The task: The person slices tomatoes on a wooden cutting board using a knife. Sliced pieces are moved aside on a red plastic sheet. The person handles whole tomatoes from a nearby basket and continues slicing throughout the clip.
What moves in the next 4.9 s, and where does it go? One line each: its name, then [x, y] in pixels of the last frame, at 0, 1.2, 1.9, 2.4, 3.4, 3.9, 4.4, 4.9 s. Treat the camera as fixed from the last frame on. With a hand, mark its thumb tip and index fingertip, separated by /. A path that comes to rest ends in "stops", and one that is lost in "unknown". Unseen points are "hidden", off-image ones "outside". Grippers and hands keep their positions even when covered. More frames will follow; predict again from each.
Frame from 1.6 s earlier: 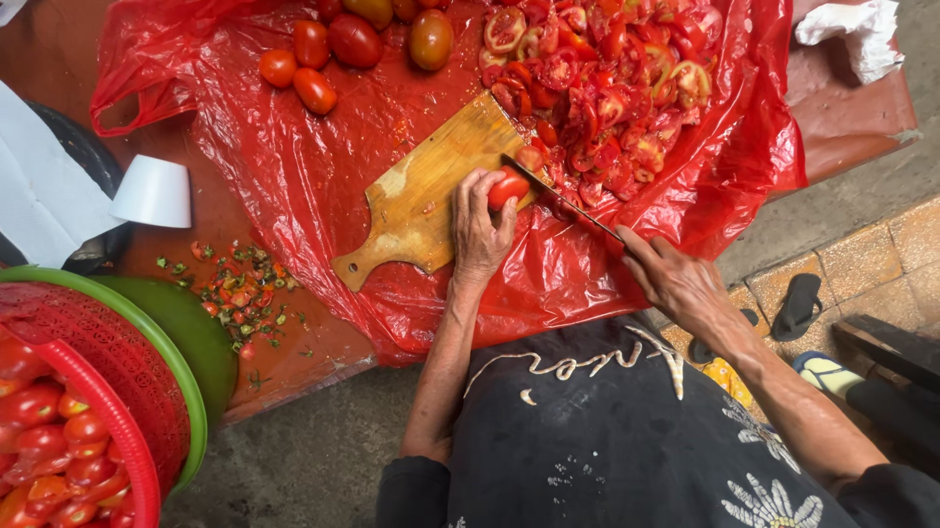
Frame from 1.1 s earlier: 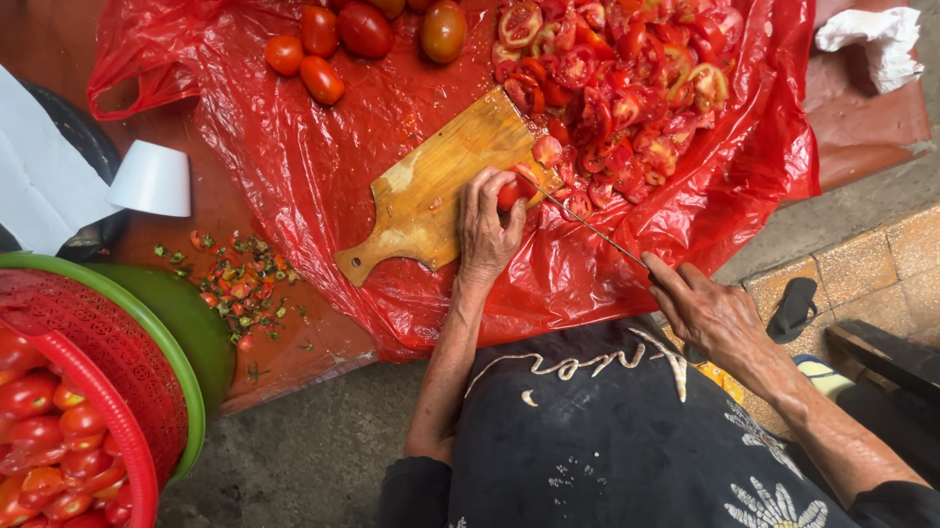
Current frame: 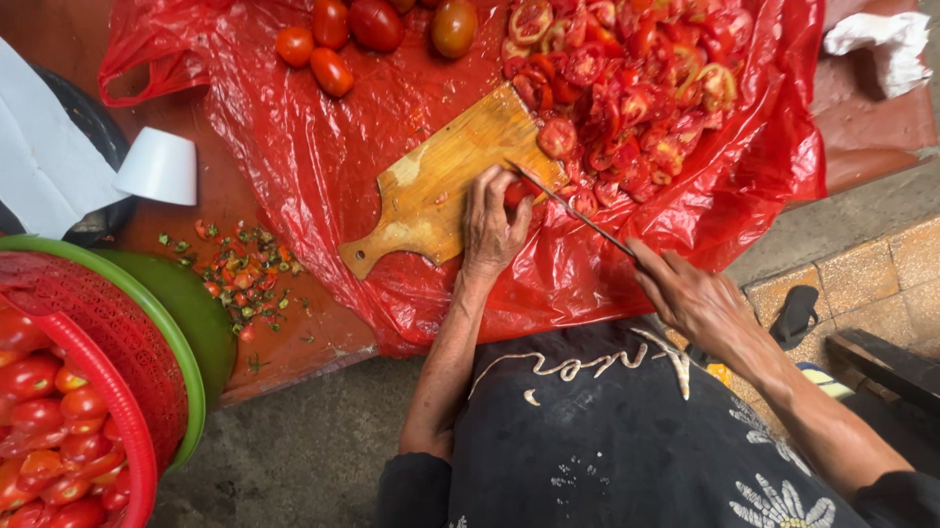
long kitchen knife: [585, 220] [539, 185] [588, 231] [568, 221] [563, 195] [535, 181] [537, 186] [539, 194]
red plum tomato: [519, 192] [518, 192] [515, 193] [512, 191] [520, 187] [520, 176] stops
right hand: [642, 278]/[633, 239] [584, 238]/[575, 202] [638, 288]/[633, 248] [609, 268]/[602, 228] [612, 247]/[602, 207] [588, 230]/[576, 196] [594, 237]/[582, 202] [594, 247]/[583, 208]

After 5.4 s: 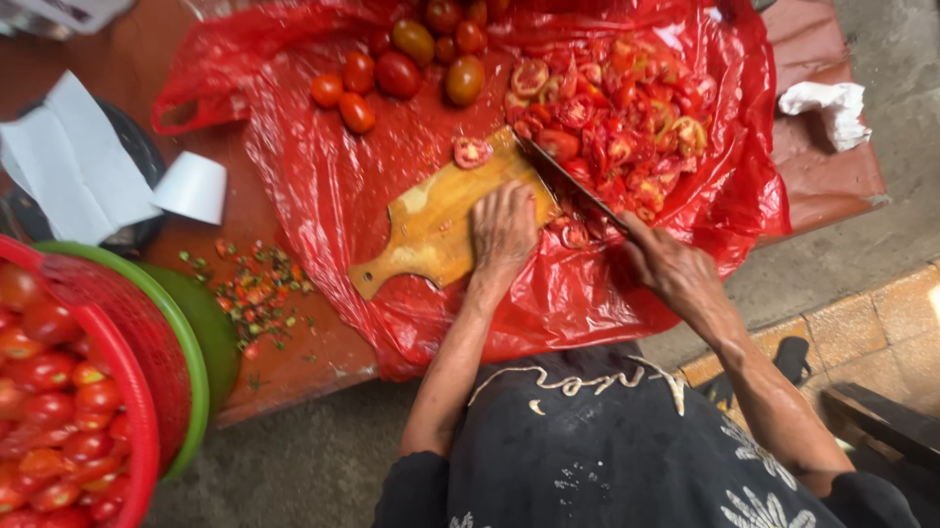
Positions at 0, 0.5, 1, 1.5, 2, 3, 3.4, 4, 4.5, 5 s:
long kitchen knife: [582, 191] [579, 196] [562, 166] [593, 226] [559, 188] [581, 233] [561, 183] [537, 202] [578, 228] [562, 218]
small oval red tomato: [357, 113] [348, 108] [390, 128] [535, 178] [536, 187] [525, 188] [525, 187] [523, 191] [524, 187] [517, 184]
left hand: [530, 198]/[525, 183] [358, 104]/[346, 96] [394, 131]/[386, 115] [533, 196]/[531, 164] [534, 203]/[530, 173] [525, 204]/[519, 178] [523, 204]/[522, 180] [526, 204]/[517, 182] [522, 203]/[514, 175] [519, 199]/[510, 177]
right hand: [627, 249]/[624, 213] [615, 272]/[612, 236] [588, 232]/[592, 201] [627, 292]/[630, 257] [597, 247]/[595, 213] [624, 293]/[622, 258] [596, 246]/[595, 213] [575, 255]/[571, 223] [622, 289]/[620, 255] [605, 279]/[601, 244]

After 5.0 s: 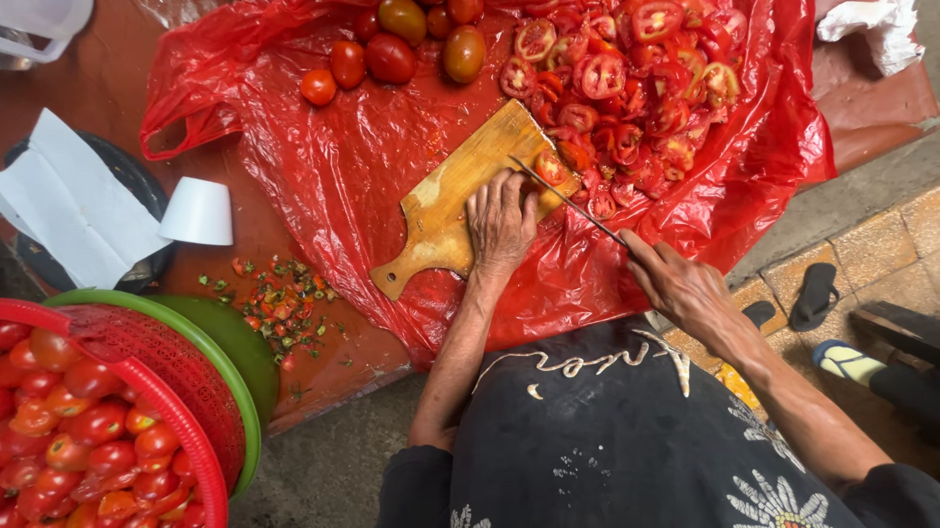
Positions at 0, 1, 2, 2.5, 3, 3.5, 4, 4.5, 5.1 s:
long kitchen knife: [579, 210] [546, 192] [583, 191] [608, 215] [562, 169] [551, 172] [573, 196] [573, 192] [558, 198]
greenish-orange tomato: [464, 54] [464, 54] [487, 107] [546, 177] [540, 185] [544, 187] [540, 192] stops
left hand: [532, 194]/[519, 173] [534, 198]/[522, 176] [503, 106]/[481, 67] [546, 192]/[539, 160] [544, 194]/[536, 166] [547, 197]/[539, 170] [549, 197]/[533, 173] [537, 201]/[525, 175] [541, 200]/[528, 178]
right hand: [631, 268]/[623, 231] [597, 241]/[592, 204] [624, 252]/[624, 217] [654, 279]/[653, 241] [611, 227]/[606, 190] [605, 226]/[594, 187] [635, 260]/[624, 218] [633, 253]/[623, 216] [615, 253]/[607, 222]

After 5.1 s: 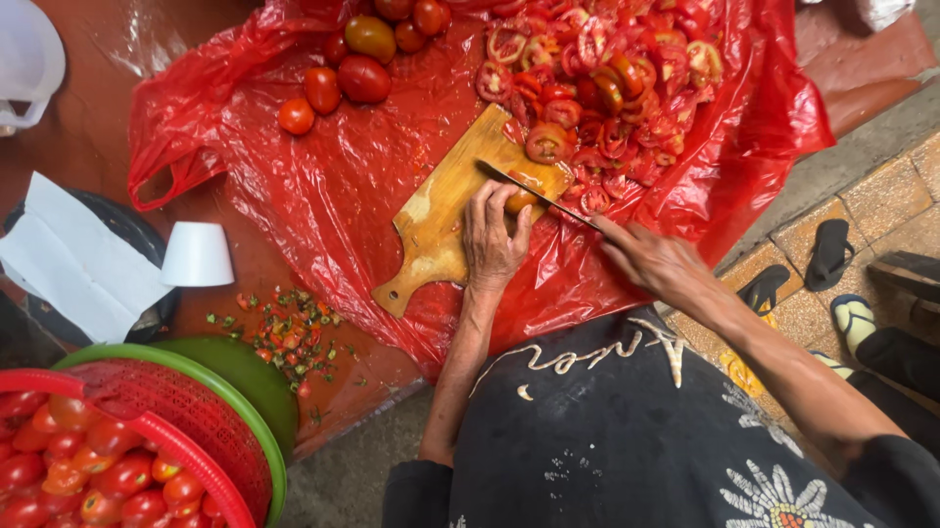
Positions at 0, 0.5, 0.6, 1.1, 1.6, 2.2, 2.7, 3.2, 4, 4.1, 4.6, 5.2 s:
long kitchen knife: [546, 201] [579, 223] [570, 216] [568, 220] [597, 215] [566, 205] [556, 201] [539, 181] [551, 172] [550, 163] [534, 180] [530, 183]
greenish-orange tomato: [517, 199] [517, 205] [515, 205] [519, 205] [525, 196] [518, 192] [520, 192] [526, 187] [537, 193] stops
right hand: [608, 252]/[599, 220] [647, 277]/[636, 242] [633, 267]/[622, 233] [626, 267]/[617, 233] [658, 273]/[650, 239] [626, 261]/[614, 220] [612, 253]/[599, 217] [593, 232]/[585, 198] [594, 223]/[591, 186] [595, 218]/[591, 184] [585, 235]/[578, 197] [577, 236]/[571, 199]

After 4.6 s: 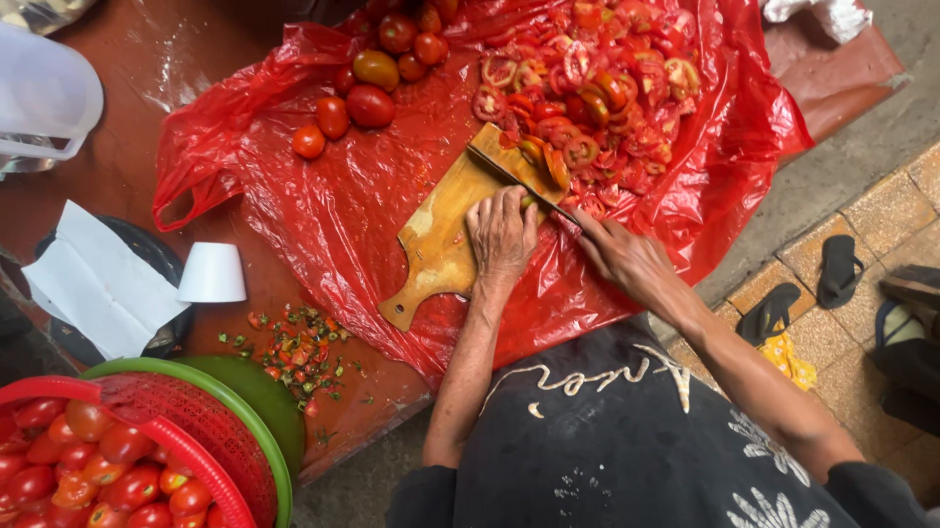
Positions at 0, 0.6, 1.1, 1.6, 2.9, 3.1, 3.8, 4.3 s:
long kitchen knife: [535, 192] [530, 195] [586, 155] [545, 250] [568, 218] [549, 192] [534, 194] [581, 233]
greenish-orange tomato: [532, 205] [534, 207] [565, 167] hidden hidden hidden hidden hidden
small round red tomato: [308, 141] [308, 141] [308, 141] [303, 158] [541, 211] [540, 206] [530, 212] [526, 206]
left hand: [532, 210]/[519, 192] [532, 208]/[520, 193] [555, 168]/[548, 148] [343, 152]/[327, 136] [537, 216]/[530, 195] [535, 216]/[529, 195] [532, 215]/[523, 198] [524, 217]/[513, 197]
right hand: [585, 245]/[577, 208] [577, 245]/[570, 210] [635, 219]/[632, 179] [603, 296]/[594, 252] [623, 281]/[616, 241] [604, 254]/[597, 218] [589, 260]/[580, 223] [645, 291]/[636, 254]

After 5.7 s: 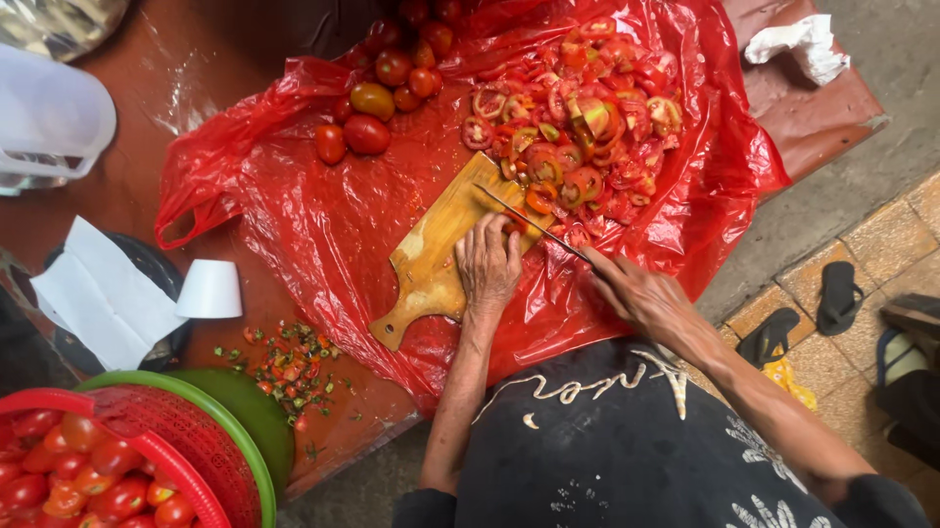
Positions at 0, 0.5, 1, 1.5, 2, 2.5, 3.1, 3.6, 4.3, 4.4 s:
long kitchen knife: [540, 230] [536, 228] [525, 220] [608, 173] [570, 212] [566, 219] [577, 229] [594, 227] [560, 226] [560, 222]
oblong red tomato: [331, 142] [331, 142] [331, 142] [331, 142] [351, 142] [511, 240] [516, 208] [523, 223] [517, 223] [514, 223]
left hand: [514, 232]/[501, 214] [512, 232]/[499, 215] [521, 234]/[506, 214] [526, 188]/[512, 166] [364, 160]/[335, 131] [518, 246]/[507, 222] [505, 229]/[489, 205] [524, 242]/[514, 213] [523, 234]/[507, 210] [520, 236]/[505, 211]
right hand: [596, 283]/[586, 245] [595, 281]/[585, 243] [584, 269]/[572, 232] [639, 253]/[644, 212] [613, 276]/[605, 235] [607, 276]/[603, 238] [622, 287]/[618, 248] [643, 299]/[648, 257] [606, 280]/[602, 240] [606, 278]/[601, 238]

